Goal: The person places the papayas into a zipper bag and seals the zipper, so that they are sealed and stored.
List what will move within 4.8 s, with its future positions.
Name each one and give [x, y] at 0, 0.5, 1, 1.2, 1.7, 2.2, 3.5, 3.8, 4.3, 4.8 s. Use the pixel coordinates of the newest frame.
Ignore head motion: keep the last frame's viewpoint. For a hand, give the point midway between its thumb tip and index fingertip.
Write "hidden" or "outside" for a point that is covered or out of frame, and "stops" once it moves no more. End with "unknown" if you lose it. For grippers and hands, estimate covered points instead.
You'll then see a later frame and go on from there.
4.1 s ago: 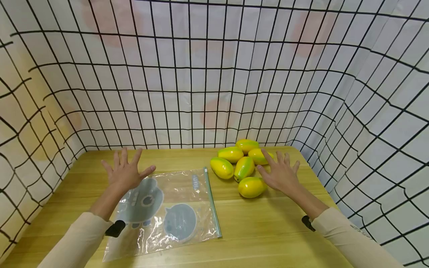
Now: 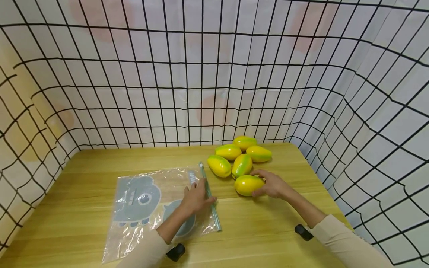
yellow-green papaya: [250, 185] [250, 185] [250, 185] [249, 185] [245, 185] [243, 188] [229, 186] [224, 184] [218, 183] [218, 185]
left hand: [213, 188] [215, 189] [209, 189] [207, 188] [203, 184] [203, 184] [202, 185] [203, 184] [202, 183] [203, 180]
right hand: [254, 184] [254, 184] [254, 184] [253, 185] [250, 186] [248, 188] [234, 184] [229, 182] [224, 181] [223, 184]

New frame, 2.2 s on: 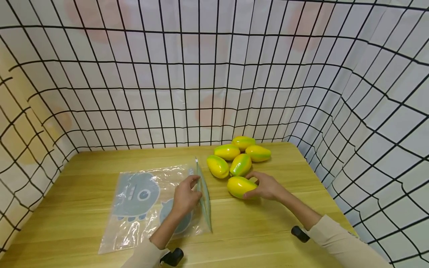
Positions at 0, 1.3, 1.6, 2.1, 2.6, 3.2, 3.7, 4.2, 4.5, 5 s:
clear zipper bag with blue cartoon print: [158, 205] [160, 204] [161, 204] [161, 203] [161, 203] [160, 202] [159, 198] stops
yellow-green papaya: [242, 188] [228, 186] [223, 184] [217, 183] [217, 186] [213, 187] [210, 187] [209, 187] stops
right hand: [247, 187] [233, 184] [228, 182] [223, 181] [222, 184] [219, 184] [219, 186] [218, 185] stops

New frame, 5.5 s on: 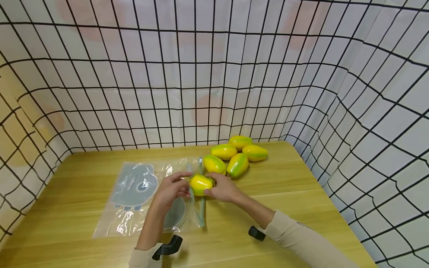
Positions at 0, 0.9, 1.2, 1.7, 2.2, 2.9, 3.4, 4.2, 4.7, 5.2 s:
yellow-green papaya: [200, 185] [197, 182] [194, 181] [188, 178] [184, 175] [180, 173] [179, 172] [177, 171] stops
right hand: [207, 183] [208, 181] [206, 181] [202, 178] [200, 175] [199, 173] [197, 170] [195, 172] [199, 171] [208, 170]

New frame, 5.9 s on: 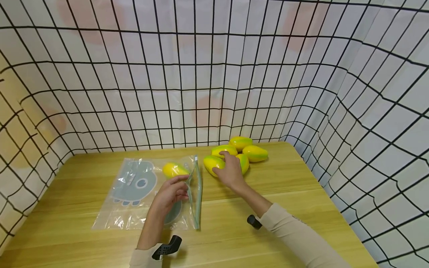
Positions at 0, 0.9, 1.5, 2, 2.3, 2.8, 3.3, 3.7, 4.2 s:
yellow-green papaya: [214, 166] [214, 166] [214, 166] [212, 168] [210, 168] [211, 168] [211, 169] [211, 171] [209, 174]
right hand: [219, 161] [217, 164] [216, 166] [215, 167] [214, 168] [214, 168] [214, 169] [214, 171] [211, 173]

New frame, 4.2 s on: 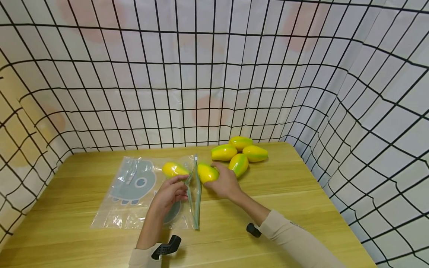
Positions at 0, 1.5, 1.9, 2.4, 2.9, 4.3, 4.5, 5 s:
yellow-green papaya: [208, 173] [200, 182] [201, 182] [201, 181] [198, 181] [196, 182] stops
right hand: [211, 173] [204, 182] stops

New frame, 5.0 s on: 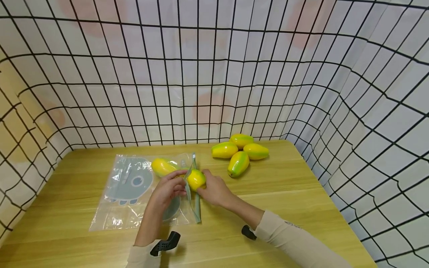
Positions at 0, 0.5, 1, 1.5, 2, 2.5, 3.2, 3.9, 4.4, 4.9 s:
yellow-green papaya: [194, 178] [194, 177] [194, 178] [193, 177] [192, 177] [191, 176] [190, 175] [189, 175] stops

